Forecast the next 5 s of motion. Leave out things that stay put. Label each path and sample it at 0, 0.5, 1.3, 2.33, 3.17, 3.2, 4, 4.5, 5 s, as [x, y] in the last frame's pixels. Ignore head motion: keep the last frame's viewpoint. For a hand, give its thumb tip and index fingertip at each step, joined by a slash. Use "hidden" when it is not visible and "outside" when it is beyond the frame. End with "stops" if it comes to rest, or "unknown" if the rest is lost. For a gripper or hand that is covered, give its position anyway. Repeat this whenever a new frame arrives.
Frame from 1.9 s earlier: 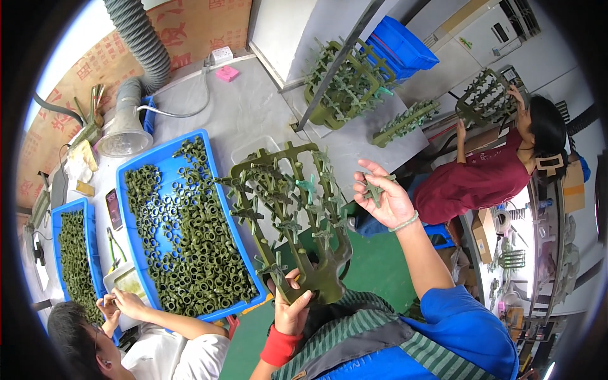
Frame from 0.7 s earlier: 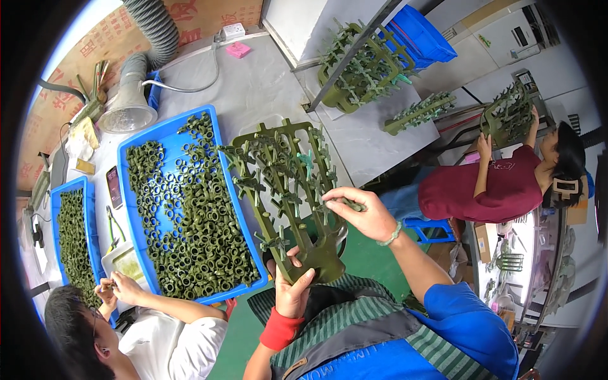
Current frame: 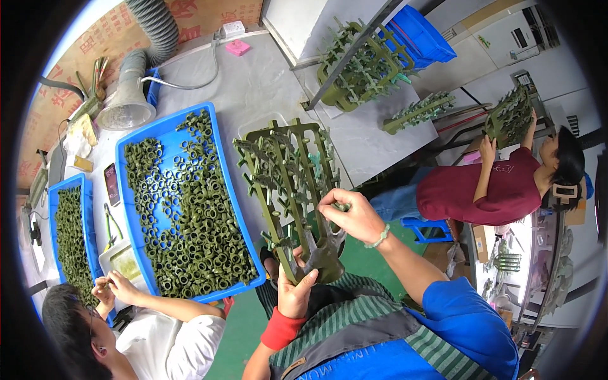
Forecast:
olive green plastic rack with clips: [293, 198] [296, 202] [279, 201] [309, 182] [291, 199] [290, 198] [289, 208] [291, 211] [291, 216]
bunch of small green clips: [340, 206] [368, 207] [357, 164] hidden [354, 158] stops
left hand: [316, 275]/[300, 252] [308, 274]/[295, 263] [292, 271]/[279, 262] [317, 288]/[324, 290] [333, 294]/[311, 253] [333, 294]/[312, 254] [338, 298]/[326, 275] stops
right hand: [323, 210]/[323, 208] [344, 201]/[336, 201] [359, 160]/[365, 164] [357, 235]/[354, 218] [362, 237]/[347, 222] [362, 237]/[347, 222] [355, 238]/[339, 228] [352, 237]/[336, 228] [352, 237]/[332, 230]

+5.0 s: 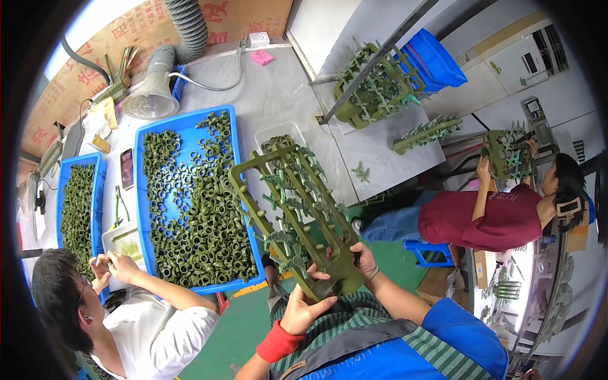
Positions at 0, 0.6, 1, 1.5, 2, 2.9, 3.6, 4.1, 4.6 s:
olive green plastic rack with clips: [296, 218] [295, 221] [294, 225] [288, 237] [288, 244] [423, 221] [370, 151] [356, 140] [356, 140]
left hand: [335, 302]/[326, 279] [335, 302]/[321, 268] [334, 302]/[317, 266] [336, 300]/[329, 281] [337, 300]/[329, 277] [307, 281]/[320, 262] [294, 248]/[297, 243] [309, 248]/[309, 242] [325, 245]/[326, 240]
right hand: [352, 246]/[334, 238] [351, 216]/[347, 205] [318, 208]/[309, 198] [312, 207]/[307, 201] [310, 234]/[305, 224] [373, 281]/[361, 271] [336, 200]/[338, 195] [342, 202]/[343, 198] [445, 113]/[455, 120]

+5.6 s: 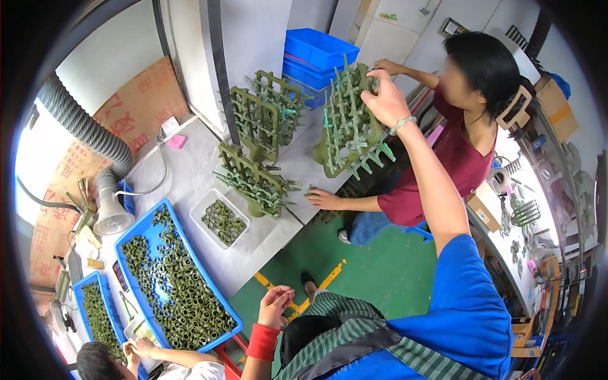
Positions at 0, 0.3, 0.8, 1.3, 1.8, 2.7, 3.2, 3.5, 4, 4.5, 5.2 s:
olive green plastic rack with clips: [350, 122] [404, 165] [290, 276] [227, 300] [223, 308] [227, 305] [229, 301] [227, 302] [221, 305] [220, 303] [222, 298]
left hand: [285, 294]/[288, 289] [304, 286]/[305, 268] [270, 355]/[265, 332] outside outside/[249, 371] [271, 374]/[252, 363] [269, 368]/[252, 358] [262, 366]/[244, 339] [261, 365]/[240, 339] [263, 365]/[246, 353] [268, 361]/[252, 354]
right hand: [366, 93]/[374, 75] [450, 121]/[438, 82] [278, 248]/[239, 209] [146, 232]/[146, 223] [243, 307]/[238, 302] [217, 280]/[212, 273] [186, 282]/[187, 280] [194, 279]/[198, 278] [216, 305]/[224, 305] [218, 309]/[220, 309] [221, 310]/[222, 306]

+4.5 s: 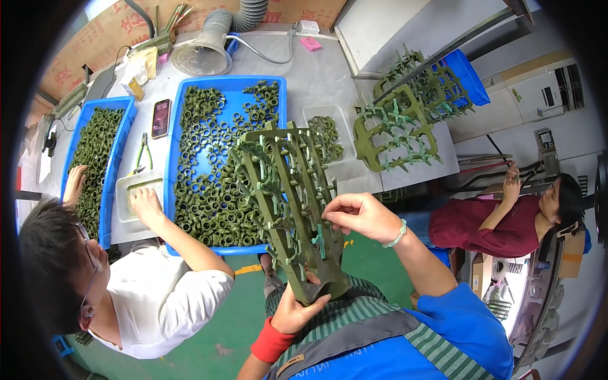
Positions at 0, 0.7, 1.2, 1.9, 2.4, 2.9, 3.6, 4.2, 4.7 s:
olive green plastic rack with clips: [290, 211] [293, 207] [296, 207] [301, 208] [300, 209] [300, 202] [286, 198] [289, 203] [295, 206]
left hand: [329, 300]/[315, 280] [330, 298]/[318, 284] [334, 301]/[320, 284] [308, 298]/[295, 276] [296, 298]/[287, 274] [296, 295]/[286, 271] [331, 296]/[316, 278] stops
right hand: [329, 216]/[325, 218] [335, 219]/[330, 216] [339, 218]/[330, 222] [341, 227]/[340, 212] [335, 227]/[337, 216] [333, 227]/[337, 215] [338, 213]/[336, 201] [338, 216]/[329, 206] [330, 212]/[329, 200]

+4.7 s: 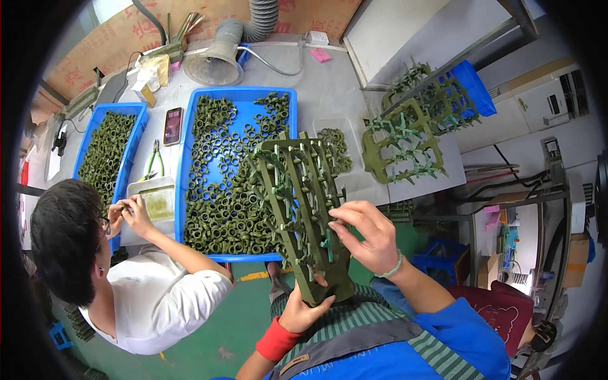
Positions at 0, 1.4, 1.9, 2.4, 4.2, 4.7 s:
olive green plastic rack with clips: [304, 217] [312, 221] [312, 225] [302, 213] [287, 219] [281, 219]
left hand: [335, 302]/[323, 284] [335, 304]/[320, 273] [338, 304]/[327, 286] [336, 293]/[326, 272] [331, 328]/[322, 303] [331, 327]/[321, 302]
right hand: [337, 225]/[336, 213] [335, 228]/[329, 221] [335, 224]/[330, 217] [331, 292]/[342, 264] [362, 235]/[346, 235] [349, 219]/[345, 208]

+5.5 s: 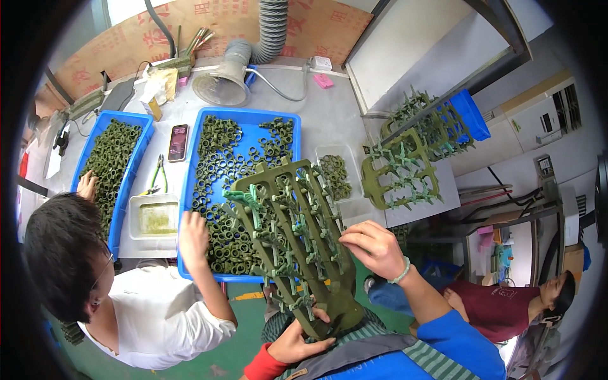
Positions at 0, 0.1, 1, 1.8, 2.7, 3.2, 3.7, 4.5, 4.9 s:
olive green plastic rack with clips: [296, 245] [297, 245] [310, 246] [300, 251] [292, 252] [295, 248] [301, 247] [294, 240] [422, 278]
left hand: [336, 346]/[326, 323] [336, 346]/[327, 322] [336, 342]/[332, 316] [332, 339]/[321, 299] [330, 335]/[321, 306] [332, 336]/[322, 296] [330, 333]/[324, 308] [279, 346]/[275, 327] [350, 313]/[369, 294]
right hand: [351, 246]/[347, 238] [351, 246]/[347, 239] [338, 212]/[337, 199] [339, 233]/[333, 225] [333, 258]/[325, 252] [335, 256]/[331, 249] [339, 261]/[337, 255] [343, 299]/[332, 287] [384, 336]/[382, 321]

